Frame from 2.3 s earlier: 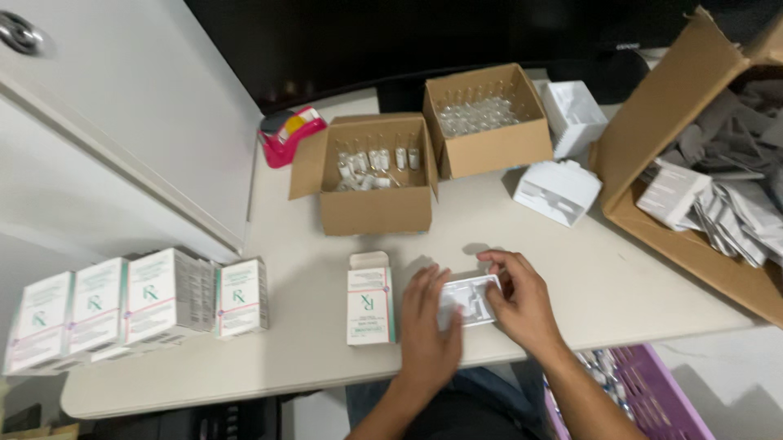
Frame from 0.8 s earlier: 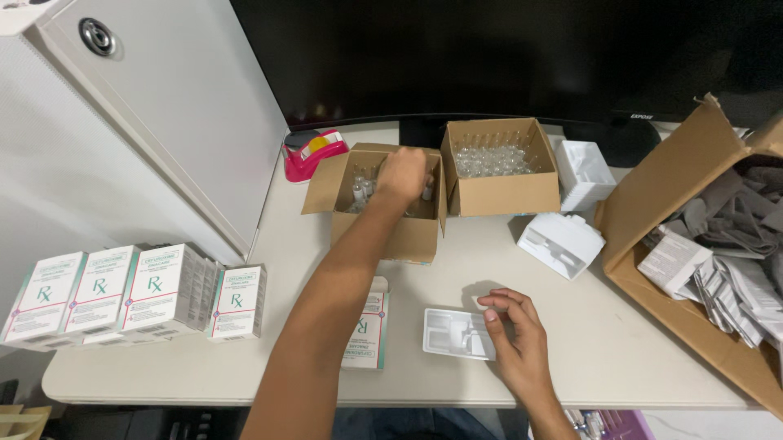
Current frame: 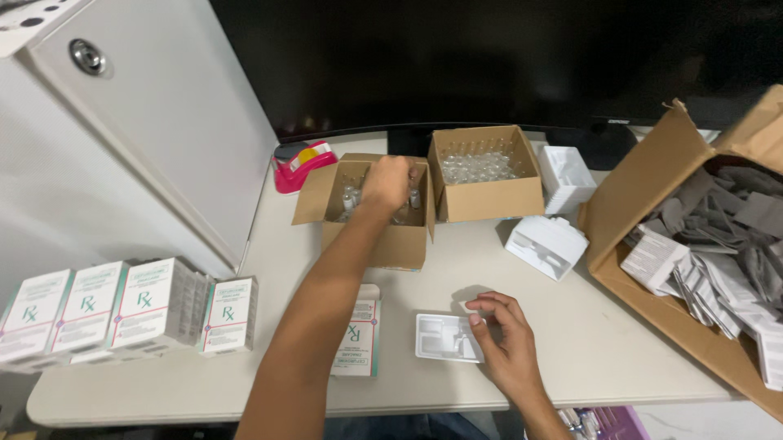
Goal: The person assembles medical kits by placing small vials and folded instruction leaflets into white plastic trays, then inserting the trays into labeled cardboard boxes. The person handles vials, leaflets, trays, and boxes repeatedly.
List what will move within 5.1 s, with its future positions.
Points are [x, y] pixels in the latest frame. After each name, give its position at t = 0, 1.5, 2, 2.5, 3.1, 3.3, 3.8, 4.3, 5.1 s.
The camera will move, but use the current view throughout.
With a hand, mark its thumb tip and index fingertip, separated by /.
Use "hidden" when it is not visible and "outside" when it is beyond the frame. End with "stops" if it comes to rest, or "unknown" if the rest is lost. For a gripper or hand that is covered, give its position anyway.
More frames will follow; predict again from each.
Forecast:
white plastic tray: [449, 337] [448, 328] [443, 331] [448, 323] [447, 321] [447, 320] [431, 324] stops
clear glass ampoule with white label: hidden [471, 294] [469, 302] [436, 321] [433, 320] [434, 319] [425, 326] stops
left hand: [406, 181]/[411, 175] [442, 353]/[432, 313] [456, 378]/[434, 324] [445, 370]/[431, 333] [438, 367]/[432, 344] [439, 367]/[435, 342] [474, 380]/[474, 355] outside outside
right hand: [472, 315]/[469, 305] [489, 314]/[487, 298] [476, 323]/[481, 312] [437, 355]/[447, 342] [436, 352]/[444, 346] [438, 348]/[444, 342] [501, 395]/[501, 383] outside outside

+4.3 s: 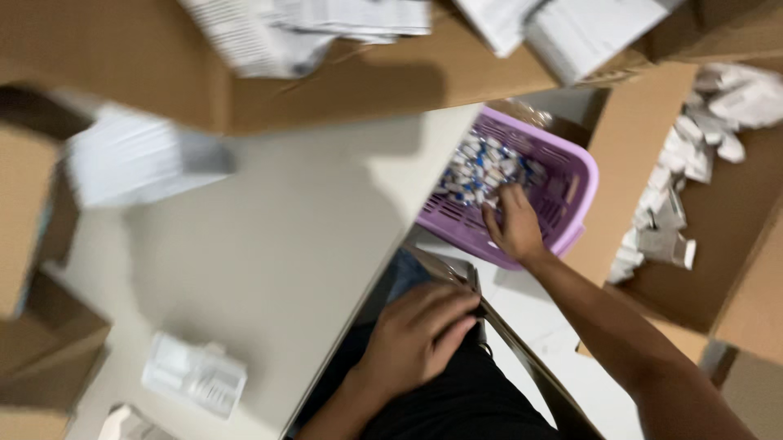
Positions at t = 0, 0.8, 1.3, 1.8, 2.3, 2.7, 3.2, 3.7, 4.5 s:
white plastic tray: [194, 374] [194, 374] [194, 374] [194, 374] [194, 374] [194, 374] [194, 374] [209, 381] [225, 369]
blue-capped vial: hidden hidden hidden hidden [442, 310] outside outside [187, 403] [190, 426]
left hand: [467, 323]/[466, 299] [471, 268]/[465, 249] [474, 266]/[468, 248] [478, 281]/[473, 258] [430, 438]/[362, 369] outside outside outside [242, 436]/[172, 422]
right hand: [487, 212]/[492, 200] [482, 215]/[496, 192] [482, 211]/[485, 207] [496, 212]/[519, 183] [421, 300]/[425, 303] [321, 409]/[297, 423] outside [198, 402]/[169, 380] [182, 418]/[164, 405]

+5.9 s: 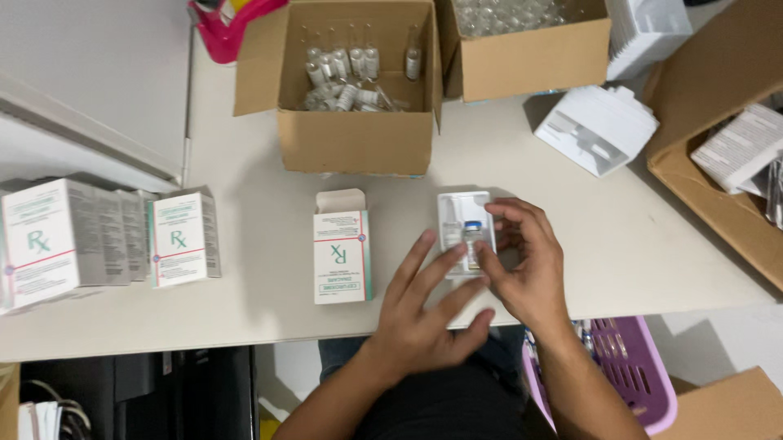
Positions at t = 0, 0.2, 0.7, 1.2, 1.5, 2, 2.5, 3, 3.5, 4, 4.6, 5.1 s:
blue-capped vial: [472, 244] [471, 247] [470, 247] hidden hidden hidden hidden hidden hidden hidden [485, 258] [485, 258]
folded instruction leaflet: [738, 147] [738, 147] [738, 147] [738, 147] [738, 147] [764, 144] [753, 146] [753, 155] outside [478, 270] [479, 275] [482, 267]
left hand: [481, 297]/[468, 255] [408, 273]/[376, 227] [355, 292]/[326, 209] [513, 288]/[510, 239] [504, 279]/[506, 250] [502, 277]/[505, 253] [502, 278]/[506, 254] [500, 278]/[503, 254] [497, 277]/[499, 253] [440, 298]/[437, 225] [470, 292]/[467, 266] [467, 281]/[463, 266]
right hand: [478, 245]/[488, 208] [474, 246]/[481, 224] [466, 245]/[474, 227] [603, 203]/[633, 173] [697, 192]/[739, 172] [683, 193]/[736, 167] [668, 199]/[702, 169] [683, 192]/[737, 159] [763, 212]/outside [489, 332]/[486, 310] [486, 287]/[520, 242] [496, 275]/[495, 256]

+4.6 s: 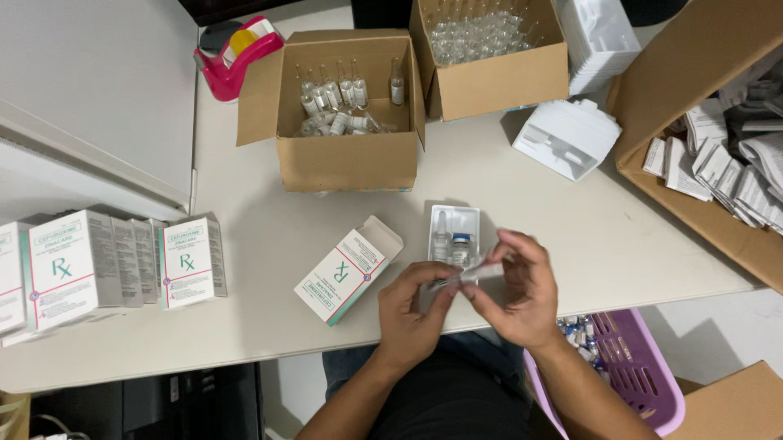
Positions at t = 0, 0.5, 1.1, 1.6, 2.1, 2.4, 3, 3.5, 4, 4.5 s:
white plastic tray: [454, 242] [454, 242] [454, 242] [450, 247] [456, 251] [455, 251] [456, 261] [452, 269] [451, 271] [449, 274]
folded instruction leaflet: [462, 276] [466, 268] [453, 262] [487, 228] [459, 248] [458, 247] [457, 259] [452, 268] [451, 269] [450, 274]
left hand: [456, 294]/[452, 269] [454, 284]/[448, 270] [443, 286]/[447, 290] [473, 289]/[435, 240] [451, 290]/[436, 238] [457, 278]/[438, 242] [445, 279]/[440, 257] [425, 280]/[443, 248] [433, 287]/[450, 259] [431, 288]/[446, 260]
right hand: [471, 289]/[497, 243] [481, 277]/[478, 260] [482, 257]/[483, 229] [507, 234]/[525, 214] [479, 249]/[484, 229] [477, 251]/[478, 234] [472, 268]/[473, 242] [473, 284]/[469, 248] [472, 290]/[469, 249] [466, 296]/[467, 265]

